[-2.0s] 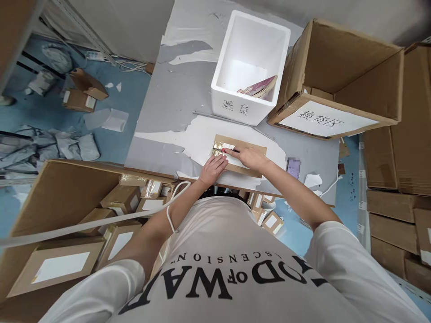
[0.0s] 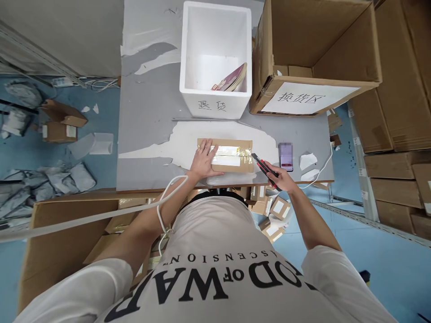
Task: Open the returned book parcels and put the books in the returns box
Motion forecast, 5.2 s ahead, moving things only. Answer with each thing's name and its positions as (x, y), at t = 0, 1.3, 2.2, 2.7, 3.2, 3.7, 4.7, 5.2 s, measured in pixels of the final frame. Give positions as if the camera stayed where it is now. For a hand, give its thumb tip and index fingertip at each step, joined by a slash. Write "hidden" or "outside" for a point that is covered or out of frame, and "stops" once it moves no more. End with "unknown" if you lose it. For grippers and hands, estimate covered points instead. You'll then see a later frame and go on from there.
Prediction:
small taped cardboard parcel: (225, 155) (226, 157) (224, 153) (221, 156) (222, 156) (222, 153) (215, 149) (216, 150)
red and black utility knife: (265, 169) (271, 172) (260, 158) (239, 130) (252, 172) (253, 171) (254, 157) (254, 154)
left hand: (223, 175)/(218, 146) (221, 167)/(218, 146) (198, 160)/(197, 153) (210, 184)/(208, 183) (195, 142)/(194, 134) (202, 135)/(201, 132) (219, 167)/(211, 137) (218, 167)/(209, 138)
right hand: (266, 173)/(263, 161) (270, 175)/(278, 164) (260, 156)/(260, 156) (237, 129)/(239, 128) (251, 172)/(250, 171) (253, 169)/(253, 167) (254, 164)/(254, 150) (260, 160)/(251, 147)

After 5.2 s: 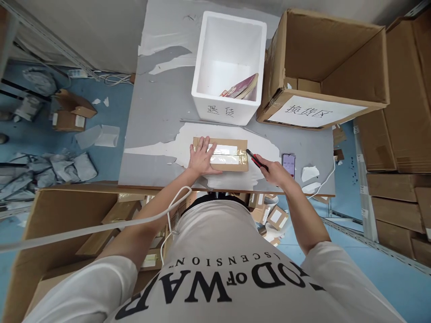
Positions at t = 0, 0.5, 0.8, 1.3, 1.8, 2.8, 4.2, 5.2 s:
red and black utility knife: (259, 162) (259, 174) (259, 184) (268, 171) (260, 168) (261, 172) stops
right hand: (263, 168)/(255, 155) (262, 181)/(257, 166) (261, 191)/(257, 175) (267, 182)/(273, 172) (255, 172)/(263, 161) (224, 133)/(227, 133) (233, 178)/(225, 172) (236, 169)/(245, 146)

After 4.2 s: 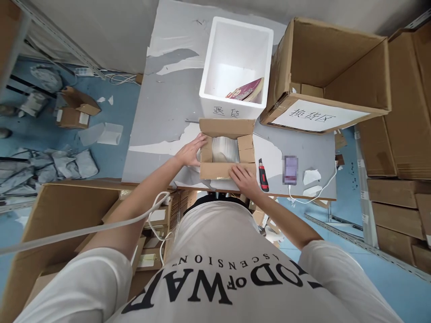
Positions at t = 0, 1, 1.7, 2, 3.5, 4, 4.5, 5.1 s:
small taped cardboard parcel: (227, 154) (226, 154) (229, 152) (228, 152) (218, 155) stops
white foam wrapping sheet: (225, 150) (225, 150) (223, 151) hidden (223, 183) (236, 197) (224, 181) (157, 151)
yellow and green children's book: hidden hidden hidden hidden (220, 164) (231, 178) (238, 170) (247, 165)
left hand: (206, 166)/(209, 142) (217, 174)/(205, 152) (219, 171)/(199, 145) (218, 169)/(200, 145) (213, 181)/(216, 170) (220, 188)/(224, 185) (204, 173)/(211, 168) (145, 153)/(144, 151)
right hand: (237, 179)/(229, 172) (240, 169)/(249, 147) (224, 159)/(237, 147) unknown

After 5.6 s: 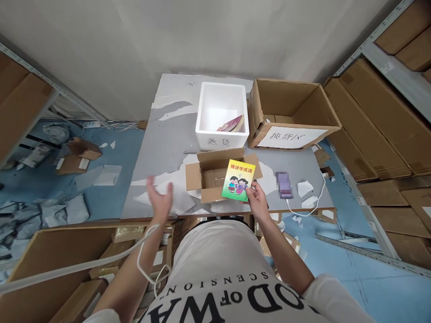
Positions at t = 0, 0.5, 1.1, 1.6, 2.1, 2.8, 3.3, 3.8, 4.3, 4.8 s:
small taped cardboard parcel: (215, 174) (215, 174) (215, 174) (215, 174) (215, 174) (215, 174) (215, 174) (221, 168) (225, 184) (228, 188)
white foam wrapping sheet: (168, 192) (168, 192) (168, 192) (168, 192) (168, 192) (168, 192) (169, 180) (185, 186) (198, 190) (196, 188)
yellow and green children's book: (238, 180) (236, 183) (233, 181) (233, 179) (231, 179) (229, 125) (216, 126) stops
left hand: (175, 184)/(158, 180) (224, 200)/(223, 199) (223, 195)/(217, 193) (234, 198)/(234, 197) (223, 196)/(222, 191) (188, 206)/(174, 196) (176, 193)/(179, 190) (209, 194)/(206, 190) (210, 207)/(205, 197) (206, 199)/(204, 199)
right hand: (246, 187)/(247, 185) (250, 189)/(246, 180) (251, 170)/(249, 167) (249, 166)/(245, 166) (240, 164)/(235, 164) (234, 123)/(236, 120) (268, 183)/(270, 179) unknown

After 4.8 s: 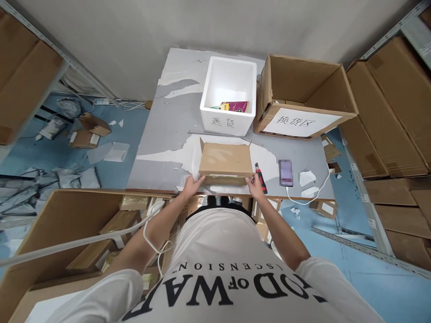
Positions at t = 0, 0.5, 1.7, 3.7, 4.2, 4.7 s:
small taped cardboard parcel: (226, 161) (226, 159) (224, 151) (230, 152) (300, 186) (288, 257)
red and black utility knife: (261, 179) hidden (220, 145) (265, 177) stops
white foam wrapping sheet: (195, 163) (193, 158) (200, 148) (200, 165) (254, 157) (278, 224)
left hand: (205, 176)/(203, 177) (207, 167)/(203, 164) (216, 157)/(206, 152) (213, 165)/(208, 157) (255, 185)/(253, 163) (287, 242)/(284, 227)
right hand: (246, 177)/(248, 175) (252, 158)/(252, 166) (222, 149)/(213, 145) (242, 170)/(245, 162) unknown

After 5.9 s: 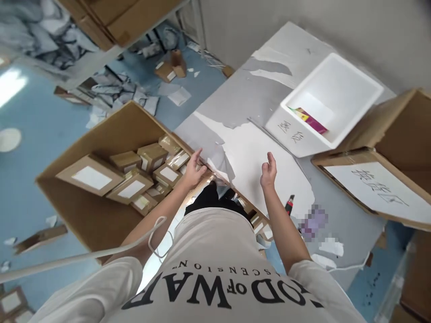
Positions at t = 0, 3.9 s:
cardboard parcel with large white label: (91, 177) (103, 180)
left hand: (205, 169)/(202, 150) (114, 197)/(125, 191)
right hand: (264, 165)/(268, 154) (145, 167)/(144, 175)

